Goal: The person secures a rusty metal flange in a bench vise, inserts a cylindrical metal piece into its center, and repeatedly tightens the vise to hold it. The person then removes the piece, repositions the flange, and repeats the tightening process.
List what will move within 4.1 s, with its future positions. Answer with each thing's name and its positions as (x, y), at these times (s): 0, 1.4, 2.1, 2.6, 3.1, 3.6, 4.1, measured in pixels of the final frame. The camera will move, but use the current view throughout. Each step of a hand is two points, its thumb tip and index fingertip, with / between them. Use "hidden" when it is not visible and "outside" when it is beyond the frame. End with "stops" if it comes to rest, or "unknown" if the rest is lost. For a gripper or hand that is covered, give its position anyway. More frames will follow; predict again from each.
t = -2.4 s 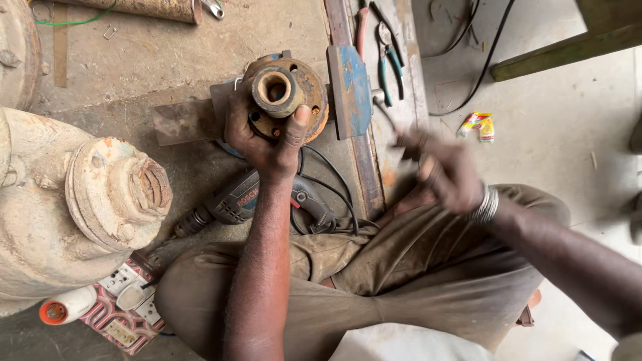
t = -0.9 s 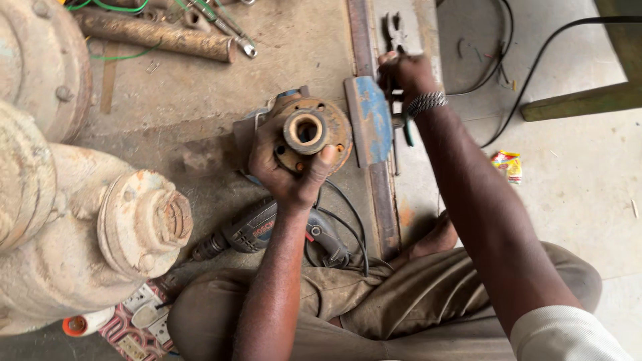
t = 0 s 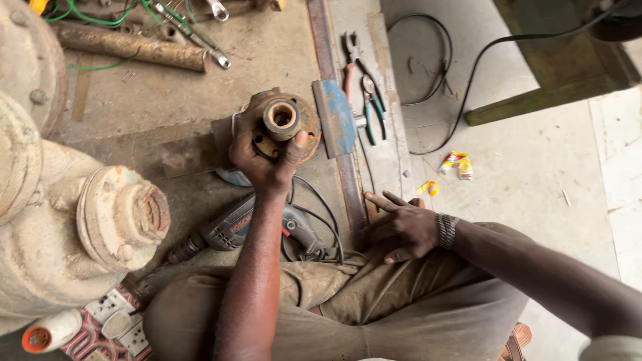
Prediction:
thin metal vise handle: (369, 172) (356, 112) (366, 162) (362, 152) (354, 94) (349, 75) (357, 73)
right hand: (391, 256)/(379, 243) (348, 52)/(349, 65) (391, 198)/(380, 194) (366, 110)/(362, 106) (352, 40)/(353, 54) (342, 21)/(347, 36) (400, 16)/(387, 53)

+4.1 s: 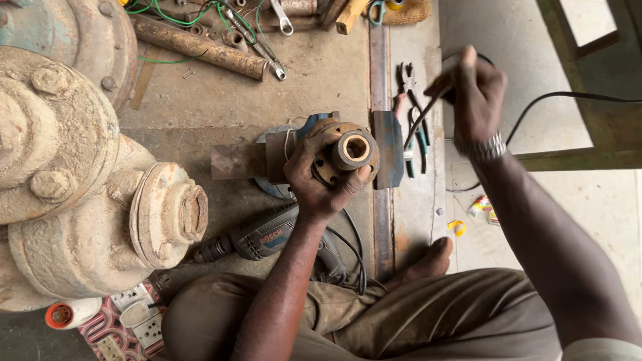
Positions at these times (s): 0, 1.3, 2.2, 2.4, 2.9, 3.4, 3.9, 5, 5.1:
rusty metal flange with cylindrical hub: (346, 154) (342, 157) (339, 149) (338, 148) (316, 153) (329, 154) (344, 157) (363, 158) (358, 157)
thin metal vise handle: (423, 114) (406, 120) (414, 217) stops
blue sliding vise jaw: (388, 148) (388, 148) (388, 148) (390, 149) (401, 162) (405, 159) (402, 158) (409, 161) (408, 161)
left hand: (361, 168)/(339, 135) (355, 172)/(334, 138) (354, 159)/(333, 127) (351, 161)/(332, 128) (312, 161)/(297, 135) (335, 165)/(317, 137) (346, 173)/(330, 137) (373, 172)/(355, 129) (369, 170)/(353, 130)
right hand: (470, 61)/(447, 93) (417, 53)/(410, 70) (422, 167)/(417, 169) (405, 142)/(400, 119) (374, 211)/(393, 127) (386, 188)/(380, 130) (377, 182)/(398, 118) (371, 185)/(387, 116) (372, 185)/(385, 115)

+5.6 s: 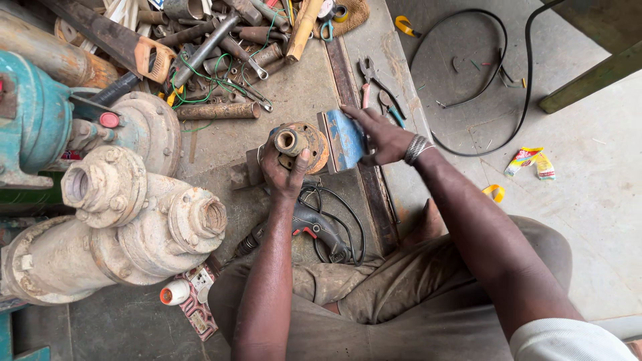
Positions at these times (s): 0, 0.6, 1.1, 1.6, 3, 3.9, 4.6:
thin metal vise handle: (382, 181) (393, 176) (372, 119) (384, 180) (366, 102) (367, 109) (351, 138)
left hand: (307, 152)/(294, 131) (313, 149)/(303, 128) (317, 152)/(305, 130) (319, 149)/(307, 129) (320, 152)/(306, 130) (322, 152)/(308, 131) (319, 141)/(305, 122)
right hand: (364, 160)/(348, 108) (377, 113)/(381, 123) (373, 43)/(368, 58) (400, 221)/(401, 216) (376, 18)/(380, 14) (363, 32)/(366, 28) (358, 93)/(361, 95)

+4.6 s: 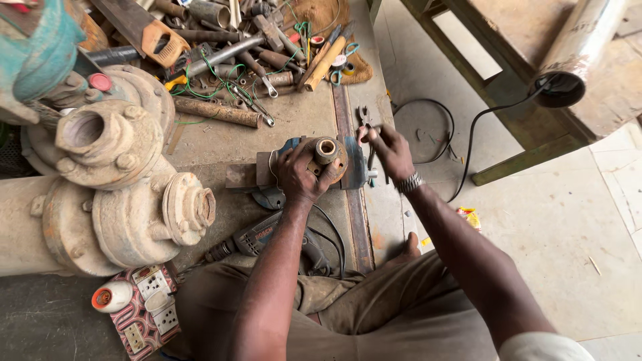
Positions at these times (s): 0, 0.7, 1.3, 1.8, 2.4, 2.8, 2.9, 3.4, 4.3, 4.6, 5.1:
thin metal vise handle: (371, 160) (375, 205) (370, 208) (368, 154) (374, 209) (375, 211) (376, 205) (368, 149) (376, 197) (373, 210) (376, 201)
right hand: (368, 131)/(366, 134) (369, 274)/(367, 227) (361, 160)/(364, 167) (362, 104)/(366, 114) (382, 252)/(382, 249) (371, 166)/(373, 170) (364, 160)/(367, 164) (375, 92)/(374, 97) (385, 236)/(375, 220) (379, 223)/(375, 220) (366, 150)/(370, 161)

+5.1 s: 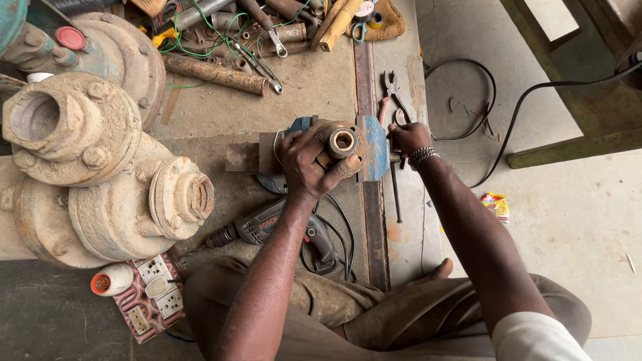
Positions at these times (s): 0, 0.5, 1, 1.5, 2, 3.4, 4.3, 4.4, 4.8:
thin metal vise handle: (395, 180) (391, 133) (392, 124) (397, 198) (397, 198) (395, 193) (393, 199) (394, 195) (395, 156)
left hand: (356, 158)/(343, 131) (356, 158)/(340, 131) (358, 157)/(340, 131) (361, 155)/(346, 128) (361, 155)/(345, 127) (362, 165)/(310, 101) (358, 164)/(327, 117) stops
right hand: (389, 121)/(392, 134) (391, 71)/(390, 80) (392, 55)/(390, 67) (411, 277)/(399, 261) (391, 143)/(392, 145) (392, 223)/(391, 216) (394, 148)/(397, 154) (391, 145)/(396, 149) (402, 95)/(398, 109)

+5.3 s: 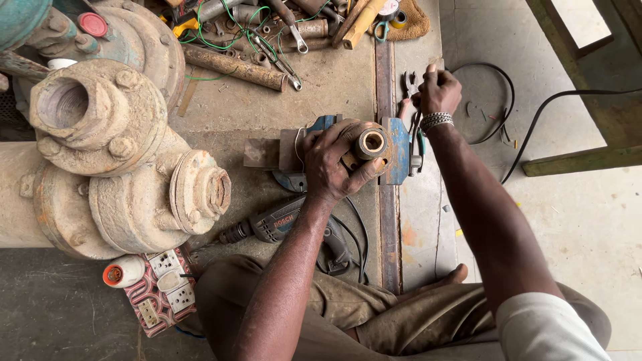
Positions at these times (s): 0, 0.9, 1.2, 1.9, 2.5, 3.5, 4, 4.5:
thin metal vise handle: (414, 135) (409, 195) (409, 170) (424, 155) (410, 201) (411, 148) (424, 166) (416, 163)
right hand: (432, 65)/(426, 72) (412, 146)/(415, 149) (407, 114)/(406, 125) (444, 144)/(429, 143) (419, 157)/(422, 155) (419, 87)/(416, 97) (439, 156)/(439, 148) (414, 114)/(414, 115)

